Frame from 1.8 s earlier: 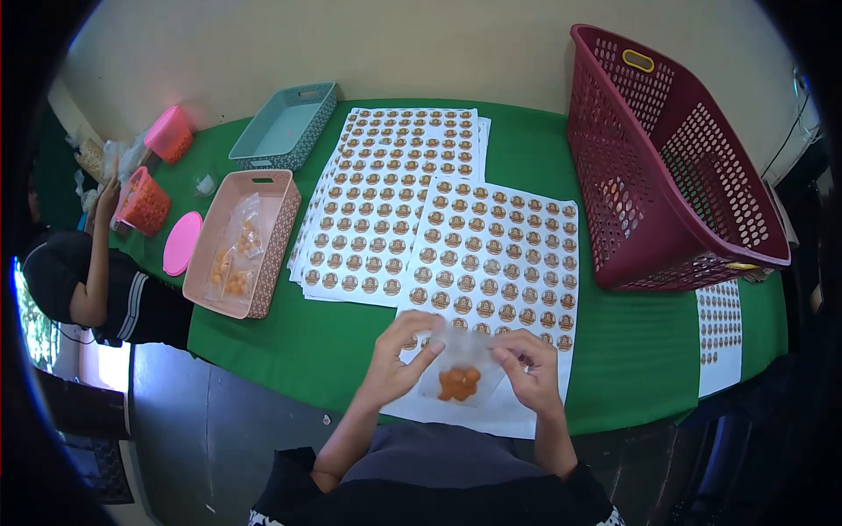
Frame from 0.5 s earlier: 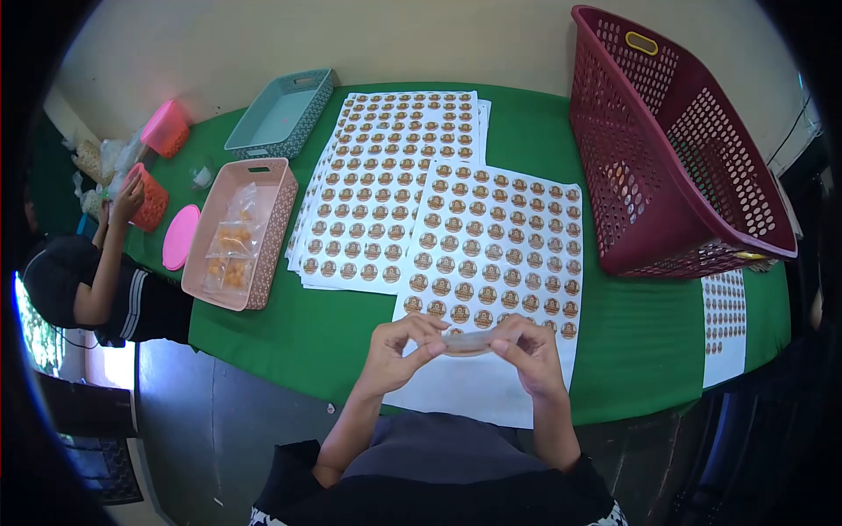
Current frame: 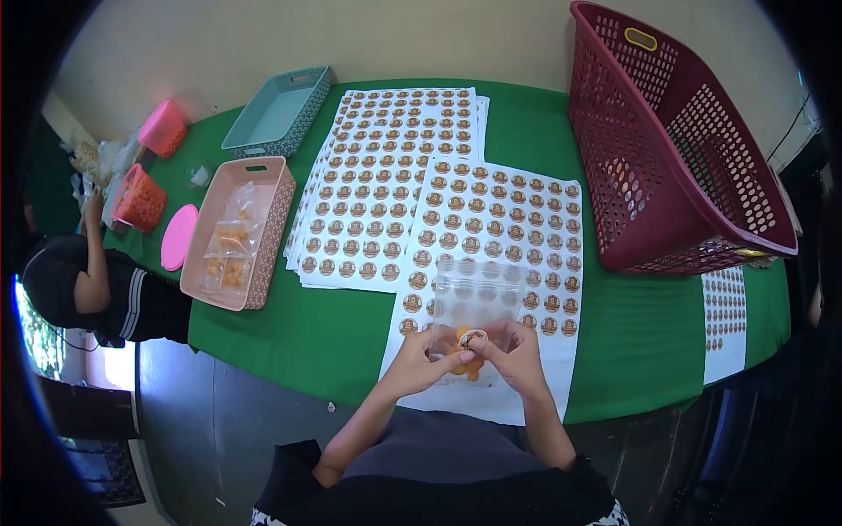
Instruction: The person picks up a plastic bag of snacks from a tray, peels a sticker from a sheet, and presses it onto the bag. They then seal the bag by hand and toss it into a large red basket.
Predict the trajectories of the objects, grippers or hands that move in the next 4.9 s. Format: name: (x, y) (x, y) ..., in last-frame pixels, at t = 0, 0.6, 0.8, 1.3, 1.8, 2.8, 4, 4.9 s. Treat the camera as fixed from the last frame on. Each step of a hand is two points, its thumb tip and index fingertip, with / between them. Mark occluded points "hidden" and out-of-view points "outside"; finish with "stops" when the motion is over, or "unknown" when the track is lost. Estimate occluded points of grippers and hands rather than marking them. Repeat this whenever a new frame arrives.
clear zip bag of orange snacks: (474, 322) (471, 326) (443, 304) (471, 310) (750, 410) hidden hidden hidden
clear zip bag of orange snacks: (232, 239) (232, 239) (232, 239) (232, 239) (232, 239) (214, 264) (448, 314) (466, 325)
round brown logo sticker: hidden hidden (524, 347) (524, 347) (524, 347) (524, 347) hidden (501, 350)
left hand: (469, 356)/(467, 340) (465, 356)/(462, 345) (444, 324)/(441, 312) (330, 307)/(375, 284) (267, 289)/(283, 270) (245, 267)/(223, 256) (420, 320)/(430, 317) (451, 334)/(446, 309)
right hand: (478, 340)/(475, 332) (474, 337)/(473, 334) (458, 362)/(465, 342) (527, 353)/(522, 332) (710, 370)/(707, 372) (753, 184)/(765, 186) (533, 343)/(537, 340) (519, 349)/(525, 345)

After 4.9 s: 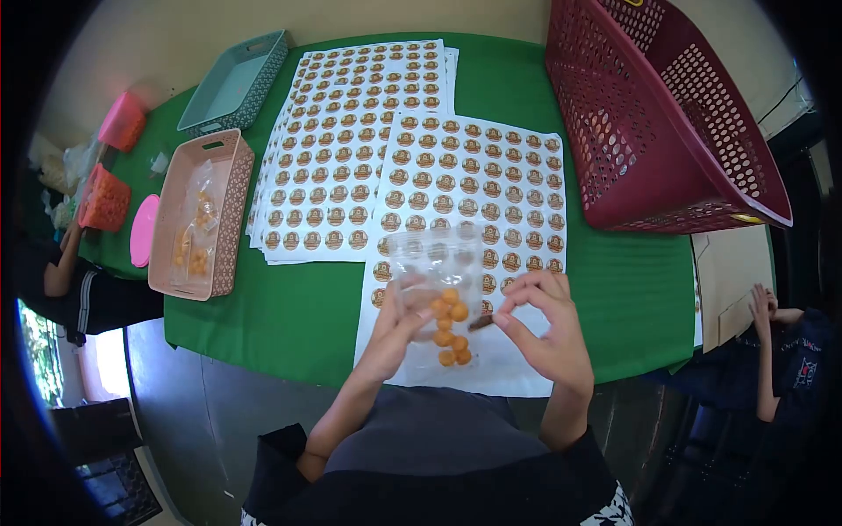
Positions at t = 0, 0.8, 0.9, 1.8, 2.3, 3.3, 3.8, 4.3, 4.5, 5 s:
clear zip bag of orange snacks: (441, 297) (447, 313) (445, 314) (447, 311) (446, 311) (458, 306) (455, 308) (453, 312) (454, 312) (459, 316)
round brown logo sticker: (482, 322) (449, 328) (447, 329) (449, 324) (443, 322) (455, 320) (454, 324) stops
left hand: (425, 308)/(418, 278) (429, 312)/(438, 293) (432, 316)/(437, 292) (458, 346)/(440, 290) (453, 342)/(435, 288) (459, 354)/(438, 290) (457, 359)/(439, 289) (456, 357)/(441, 296) (458, 357)/(444, 298) (461, 359)/(449, 300)
right hand: (502, 323)/(508, 318) (466, 321)/(473, 317) (464, 320)/(471, 317) (448, 324)/(438, 309) (447, 310)/(434, 310) (444, 318)/(442, 313) (444, 332)/(444, 319) stops

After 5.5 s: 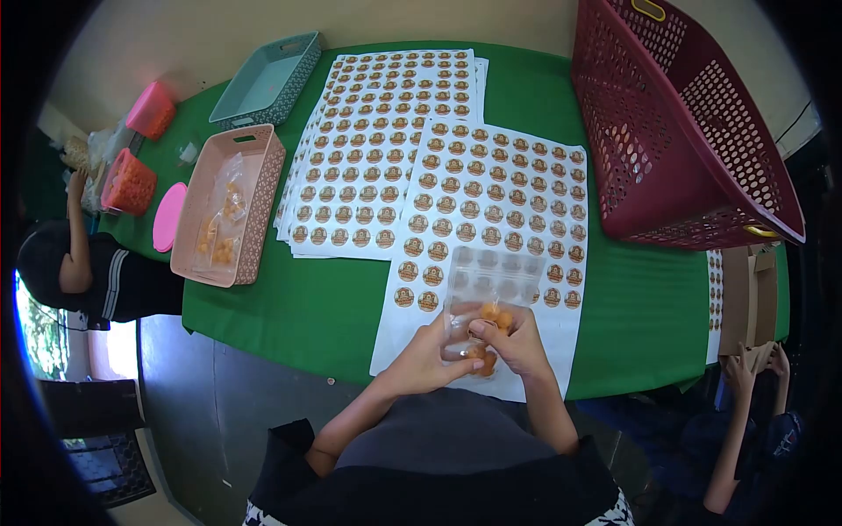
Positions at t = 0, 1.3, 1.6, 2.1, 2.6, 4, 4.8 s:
clear zip bag of orange snacks: (488, 316) (482, 320) (479, 326) (458, 312) (458, 313) (461, 340) (460, 348)
round brown logo sticker: hidden (474, 324) (472, 336) (459, 319) (458, 322) (455, 349) (456, 349)
left hand: (482, 360)/(477, 305) (470, 343)/(459, 300) (477, 350)/(475, 316) (466, 322)/(468, 317) (458, 324)/(462, 316) (461, 310)/(462, 311) (460, 307)/(452, 308)

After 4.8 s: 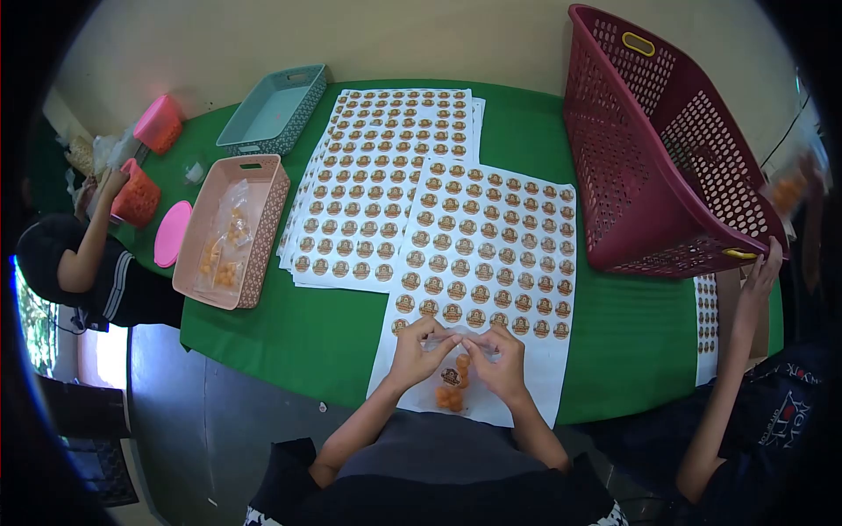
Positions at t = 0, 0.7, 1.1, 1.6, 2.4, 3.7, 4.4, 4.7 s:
clear zip bag of orange snacks: (454, 375) (458, 383) (457, 369) (459, 371) (447, 332) (457, 364) (462, 332) (463, 358)
left hand: (455, 337)/(446, 338) (445, 361)/(458, 359) (448, 333)/(455, 330) (444, 336)/(448, 331) (462, 357)/(455, 318) (434, 360)/(427, 357) (481, 392)/(460, 310) (460, 358)/(468, 339)
right hand: (470, 342)/(471, 339) (487, 370)/(466, 358) (476, 340)/(466, 333) (488, 341)/(480, 335) (469, 374)/(471, 340) (479, 360)/(476, 355) (472, 368)/(468, 342) (486, 345)/(505, 316)

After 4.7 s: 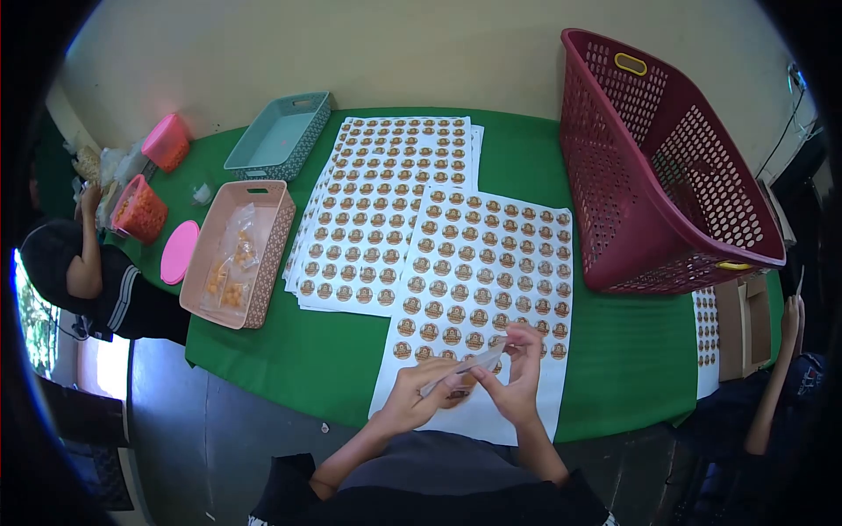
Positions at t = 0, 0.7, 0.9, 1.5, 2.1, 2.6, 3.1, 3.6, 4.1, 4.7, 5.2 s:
clear zip bag of orange snacks: (460, 377) (459, 374) (462, 375) (462, 346) (434, 342) (685, 468) (731, 181) hidden hidden hidden hidden
clear zip bag of orange snacks: hidden hidden hidden hidden hidden hidden hidden (220, 289) (202, 268) (492, 357) (400, 319)
round brown logo sticker: hidden hidden hidden (462, 356) (438, 360) hidden hidden hidden hidden hidden hidden
left hand: (457, 376)/(465, 359) (451, 375)/(450, 369) (444, 372)/(440, 371) (454, 366)/(453, 363) (437, 354)/(431, 334) (330, 311)/(323, 295) (235, 287)/(223, 278) (245, 302)/(231, 275) (214, 280)/(204, 269) (448, 406)/(468, 355) (400, 334)/(406, 318)
right hand: (482, 364)/(500, 337) (480, 369)/(483, 367) (491, 371)/(491, 369) (469, 368)/(466, 359) (465, 384)/(471, 356) (651, 412)/(643, 409) (752, 214)/(757, 216) (734, 226)/(732, 219) (676, 347)/(671, 341) (505, 357)/(504, 341) (509, 357)/(513, 353)

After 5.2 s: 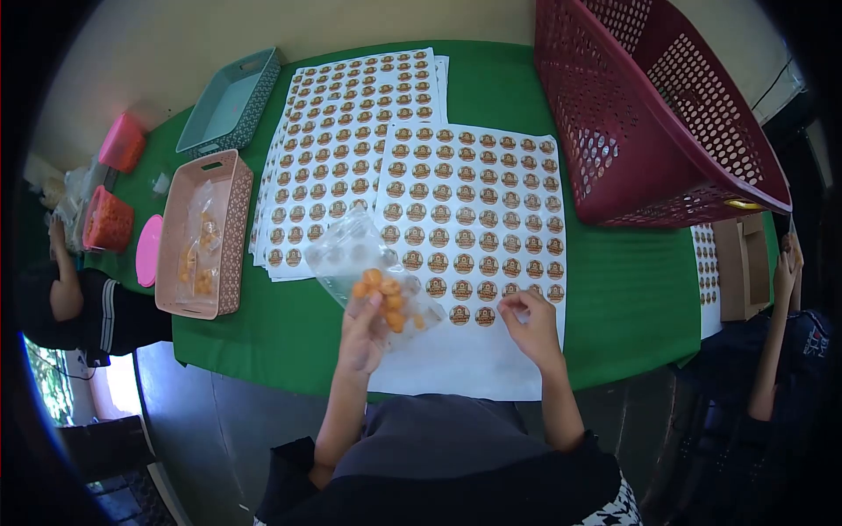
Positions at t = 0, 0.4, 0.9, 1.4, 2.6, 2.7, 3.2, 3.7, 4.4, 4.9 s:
clear zip bag of orange snacks: (372, 280) (376, 290) (381, 290) (383, 292) (438, 307) (438, 307) (444, 309) (450, 313) (455, 314) (456, 307)
round brown logo sticker: (484, 316) (484, 316) (483, 316) (482, 316) (447, 329) (444, 331) (448, 333) (460, 334) (453, 338) (455, 329)
left hand: (374, 297)/(380, 277) (382, 309)/(383, 287) (391, 308)/(392, 289) (395, 310)/(396, 291) (447, 338)/(436, 312) (447, 338)/(437, 315) (453, 342)/(440, 314) (462, 352)/(447, 317) (454, 347)/(445, 319) (460, 343)/(448, 321)
right hand: (502, 308)/(505, 302) (492, 313)/(498, 315) (491, 311)/(494, 312) (489, 313)/(495, 309) (460, 322)/(456, 301) (456, 327)/(455, 302) (456, 331)/(464, 307) (472, 321)/(483, 295) (455, 328)/(467, 284) (456, 320)/(447, 311)

